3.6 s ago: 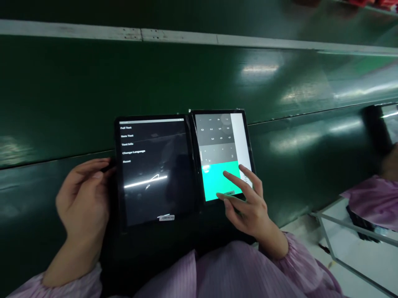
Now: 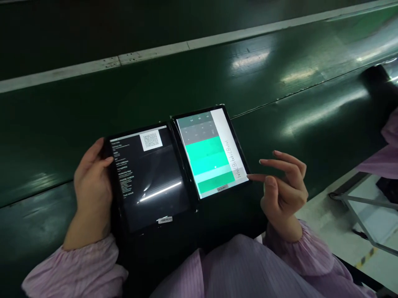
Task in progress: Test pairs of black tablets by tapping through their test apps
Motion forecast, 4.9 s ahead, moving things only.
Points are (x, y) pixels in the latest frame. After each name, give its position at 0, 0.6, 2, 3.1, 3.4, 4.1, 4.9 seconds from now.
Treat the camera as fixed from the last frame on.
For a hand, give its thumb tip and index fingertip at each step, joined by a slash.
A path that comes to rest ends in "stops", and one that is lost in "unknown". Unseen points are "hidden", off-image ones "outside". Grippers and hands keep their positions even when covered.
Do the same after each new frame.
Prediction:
black tablet: (210, 152) (211, 151) (208, 149) (216, 155) (216, 156) (212, 143) (197, 144)
left hand: (115, 160)/(105, 141) (116, 156)/(101, 137) (115, 155)/(102, 136) (107, 156)/(98, 135) (108, 155)/(106, 136) (112, 148)/(105, 135) (107, 147)/(100, 133)
right hand: (268, 173)/(246, 175) (219, 137)/(209, 135) (210, 152)/(203, 142) (205, 112)/(200, 110) (204, 114)/(199, 110) (218, 108)/(213, 121) (215, 116)/(205, 118)

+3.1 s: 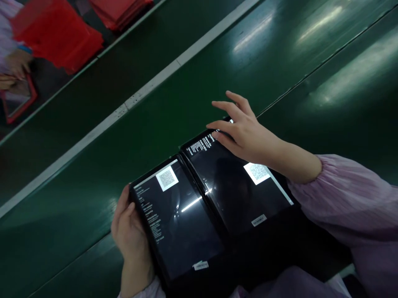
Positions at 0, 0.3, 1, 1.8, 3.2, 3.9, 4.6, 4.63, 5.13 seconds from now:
black tablet: (177, 217) (177, 218) (177, 218) (175, 216) (178, 214) (174, 218) (169, 226) (168, 227) (148, 232)
black tablet: (238, 178) (237, 178) (224, 180) (204, 195) (215, 191) (212, 194) (217, 218) (216, 226) (143, 266)
left hand: (134, 202)/(124, 184) (135, 201)/(129, 184) (134, 198)/(126, 187) (130, 198)/(122, 185) (131, 193)/(128, 182) (142, 205)/(127, 179) (112, 287)/(138, 228) (113, 287)/(140, 225) (122, 238)/(148, 196)
right hand: (211, 133)/(205, 131) (210, 135)/(204, 132) (222, 133)/(222, 144) (220, 144)/(211, 145) (226, 159)/(216, 158) (232, 154)/(217, 148) (286, 212)/(276, 176) (289, 217)/(282, 181) unknown

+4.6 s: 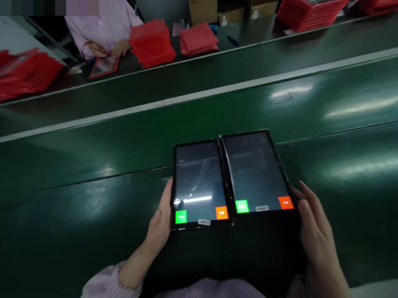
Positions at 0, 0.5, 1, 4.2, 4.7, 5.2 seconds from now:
black tablet: (200, 183) (189, 177) hidden hidden hidden hidden
black tablet: (257, 173) (209, 176) hidden hidden hidden hidden
stack of black tablets: hidden outside outside (2, 199) (22, 197) (22, 197)
left hand: (159, 198)/(175, 176) (163, 177)/(183, 162) (15, 193)/(20, 192) outside outside outside

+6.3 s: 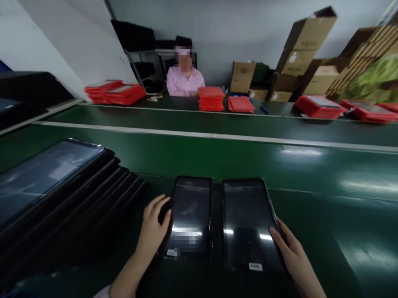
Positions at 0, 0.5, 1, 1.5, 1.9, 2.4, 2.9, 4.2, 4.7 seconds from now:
black tablet: (190, 218) (186, 228) (186, 222) (185, 220) (193, 211) (197, 204) hidden (202, 190) (202, 190)
black tablet: (250, 225) (247, 232) (243, 226) (244, 227) (240, 218) (243, 217) (240, 210) (243, 196) (243, 196)
left hand: (170, 207)/(170, 199) (210, 185)/(211, 176) (211, 185)/(213, 181) (174, 193)/(172, 175) (178, 201)/(176, 189) (190, 180)/(185, 172) unknown
right hand: (268, 224)/(267, 213) (254, 196)/(257, 192) (255, 198)/(259, 192) (271, 221)/(266, 210) (258, 216)/(261, 202) (269, 185)/(272, 180) (267, 212)/(269, 197) (253, 217)/(244, 216) (252, 211)/(245, 210)

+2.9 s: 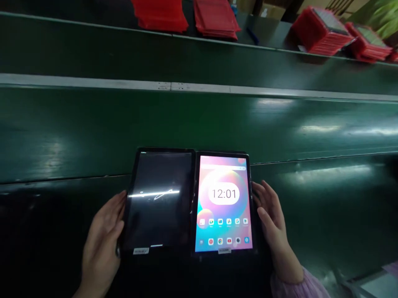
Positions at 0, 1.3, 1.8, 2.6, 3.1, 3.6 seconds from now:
black tablet: (224, 203) (228, 186) stops
right hand: (258, 204)/(262, 182) (241, 218)/(229, 218) (240, 209)/(231, 207) (254, 206)/(240, 198) (248, 222)/(233, 222) (248, 212)/(236, 211)

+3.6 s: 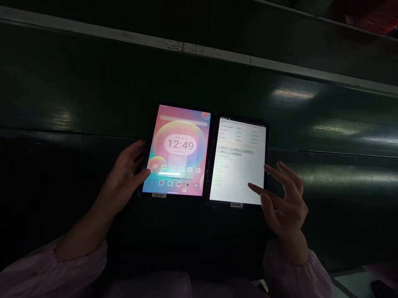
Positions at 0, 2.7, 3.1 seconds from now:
right hand: (258, 188)/(245, 186) (238, 197)/(227, 201) (227, 199)/(217, 198)

